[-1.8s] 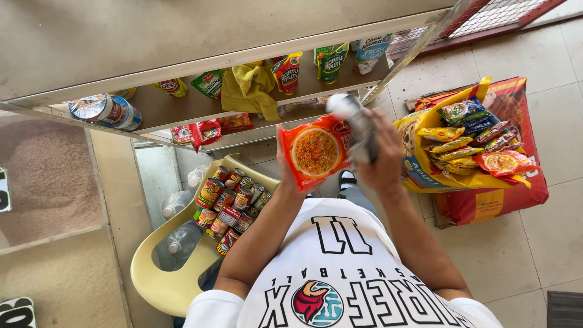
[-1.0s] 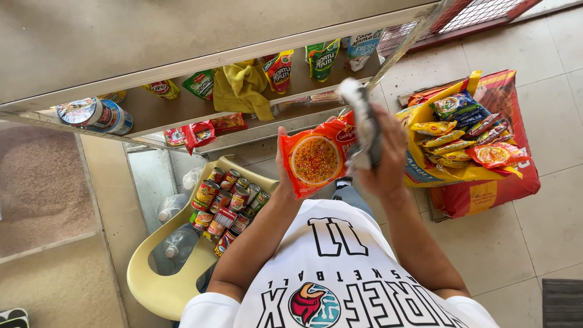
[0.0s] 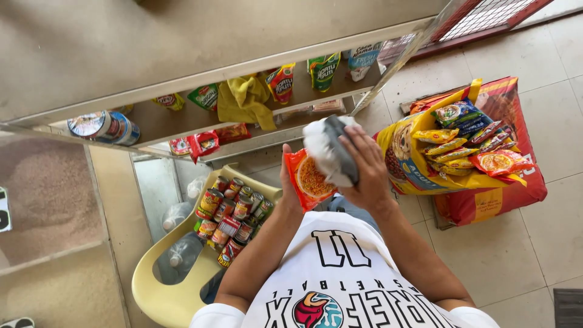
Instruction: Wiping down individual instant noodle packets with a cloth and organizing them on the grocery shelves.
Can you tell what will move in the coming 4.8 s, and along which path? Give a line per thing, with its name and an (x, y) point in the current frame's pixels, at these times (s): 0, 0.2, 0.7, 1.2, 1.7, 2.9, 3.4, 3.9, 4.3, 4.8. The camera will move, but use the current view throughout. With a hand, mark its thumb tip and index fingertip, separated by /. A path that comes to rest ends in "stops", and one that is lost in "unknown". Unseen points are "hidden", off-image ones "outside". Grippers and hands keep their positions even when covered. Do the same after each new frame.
orange instant noodle packet: (308, 175) (312, 183) (357, 152) (364, 163) (388, 127) (383, 166) (408, 122) (416, 128) (400, 156) (414, 114)
gray and white cloth: (332, 150) (332, 154) (411, 121) (400, 144) (390, 169) (412, 140) (405, 162) (403, 164) (470, 116) (395, 156)
left hand: (281, 147)/(325, 142) (291, 141)/(336, 137) (310, 126)/(360, 127) (336, 136)/(386, 131) (331, 145)/(382, 135) (350, 135)/(401, 128) (348, 141)/(393, 128) (347, 139)/(403, 130) (343, 138)/(402, 130) (341, 136)/(402, 125)
right hand: (330, 177)/(336, 138) (332, 192)/(337, 142) (406, 140)/(412, 109) (413, 173)/(405, 134) (402, 199)/(391, 159) (419, 164)/(419, 128) (419, 190)/(409, 147) (414, 187)/(411, 146) (455, 129)/(471, 98) (409, 180)/(401, 144)

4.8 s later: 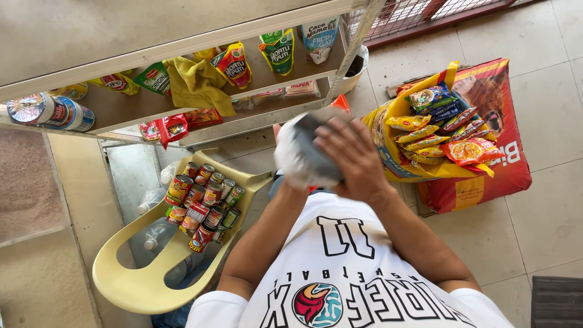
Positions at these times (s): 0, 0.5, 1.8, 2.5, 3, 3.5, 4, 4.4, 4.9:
orange instant noodle packet: (339, 106) (341, 126) (331, 130) (343, 119) (338, 140) (346, 120) (302, 141) (314, 141) (330, 114)
gray and white cloth: (308, 149) (300, 173) (299, 178) (318, 160) (303, 186) (320, 167) (340, 148) (357, 137) (329, 162)
left hand: (267, 127)/(324, 117) (276, 126)/(338, 123) (274, 111)/(334, 107) (288, 120)/(330, 116) (300, 123)/(339, 121) (292, 127)/(332, 123) (288, 121)/(330, 117) (287, 120)/(331, 114) (279, 128)/(324, 123)
right hand: (321, 175)/(315, 138) (324, 206)/(304, 162) (331, 206)/(299, 164) (344, 193)/(322, 151) (324, 211)/(298, 174) (340, 198)/(318, 157) (349, 185)/(342, 142) (363, 179)/(357, 133) (352, 200)/(333, 154)

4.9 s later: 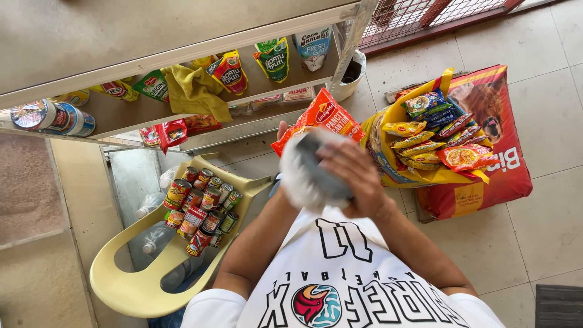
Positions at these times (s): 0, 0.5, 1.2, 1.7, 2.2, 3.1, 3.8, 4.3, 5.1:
orange instant noodle packet: (321, 122) (312, 138) (278, 130) (235, 107) (227, 125) (249, 118) (261, 126) (264, 120) (249, 125)
gray and white cloth: (314, 169) (279, 197) (238, 188) (240, 152) (268, 122) (200, 173) (179, 182) (186, 155) (183, 172)
left hand: (271, 136)/(314, 131) (264, 119)/(316, 109) (230, 114)/(287, 104) (195, 97)/(248, 92) (177, 113)/(226, 101) (203, 114)/(252, 107) (221, 112)/(267, 113) (219, 109)/(267, 116) (211, 110)/(248, 127)
right hand: (337, 207)/(319, 161) (299, 224)/(273, 189) (257, 211)/(237, 178) (251, 184)/(247, 147) (260, 149)/(271, 114) (211, 201)/(212, 166) (196, 208)/(188, 175) (198, 193)/(196, 147) (193, 203)/(195, 163)

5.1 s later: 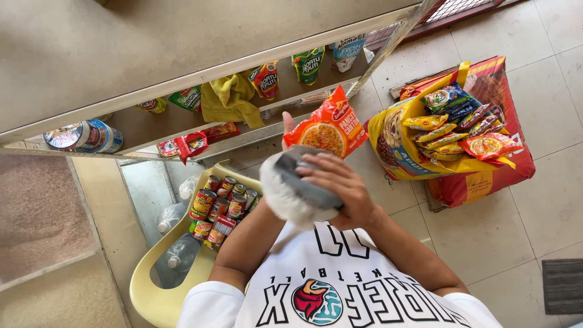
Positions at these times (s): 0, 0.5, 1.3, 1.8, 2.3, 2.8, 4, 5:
orange instant noodle packet: (326, 132) (323, 132) (310, 126) (312, 126) (314, 126) (320, 116) (314, 154) (338, 121)
gray and white cloth: (299, 185) (286, 194) (338, 169) (311, 196) (292, 202) (306, 170) (345, 123) (308, 158)
left hand: (280, 118)/(332, 134) (263, 125)/(321, 123) (260, 112)/(313, 108) (262, 114)/(309, 113) (265, 117)/(320, 107) (263, 118)/(322, 109) (266, 129)/(321, 125) (278, 117)/(326, 116)
right hand: (322, 215)/(303, 174) (311, 222)/(285, 184) (351, 200)/(342, 165) (328, 225)/(314, 187) (323, 230)/(291, 194) (325, 196)/(307, 164) (346, 143)/(348, 113) (316, 185)/(316, 144)

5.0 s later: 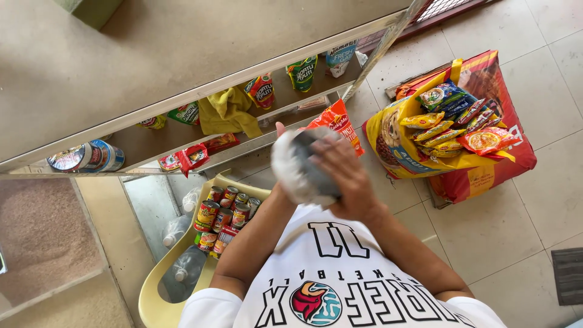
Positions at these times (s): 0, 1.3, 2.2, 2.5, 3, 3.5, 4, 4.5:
orange instant noodle packet: (333, 128) (326, 111) (328, 146) (351, 118) (368, 126) (353, 166) (351, 157) (351, 167)
gray and white cloth: (305, 167) (297, 153) (379, 119) (321, 161) (349, 170) (388, 142) (393, 115) (375, 133)
left hand: (274, 127)/(321, 123) (267, 128)/(317, 122) (284, 125)/(331, 128) (288, 123)/(345, 126) (299, 138)/(359, 131) (304, 152)/(362, 132) (301, 159)/(349, 135) (298, 172)/(347, 139)
right hand: (315, 193)/(312, 153) (305, 176)/(298, 142) (369, 131)/(385, 105) (330, 190)/(322, 152) (362, 188)/(352, 155) (395, 161)/(385, 128) (390, 138)/(387, 105) (387, 162)/(370, 122)

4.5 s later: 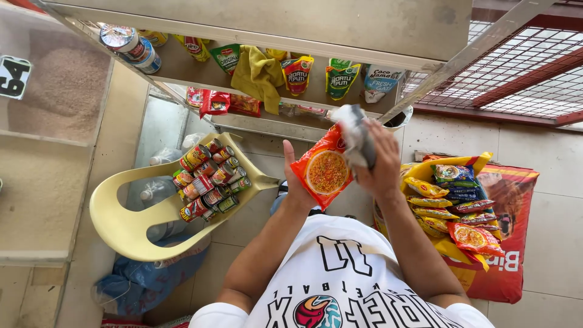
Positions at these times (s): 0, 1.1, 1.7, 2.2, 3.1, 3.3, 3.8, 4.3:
orange instant noodle packet: (328, 167) (319, 179) (326, 181) (372, 184) (356, 170) (355, 164) (358, 156) (328, 149)
gray and white cloth: (355, 137) (344, 155) (349, 161) (380, 145) (385, 144) (400, 146) (408, 152) (397, 135)
left hand: (281, 144)/(338, 141) (280, 146)/(336, 148) (306, 154)/(340, 156) (373, 199)/(355, 145) (347, 166)/(343, 161) (343, 157)/(343, 156) (314, 141)/(345, 145) (305, 128)/(334, 137)
right hand: (350, 166)/(358, 127) (342, 183)/(347, 148) (350, 184)/(355, 151) (387, 173)/(368, 164) (403, 158)/(385, 160) (414, 156)/(396, 157) (403, 161)/(398, 167) (388, 149)/(388, 149)

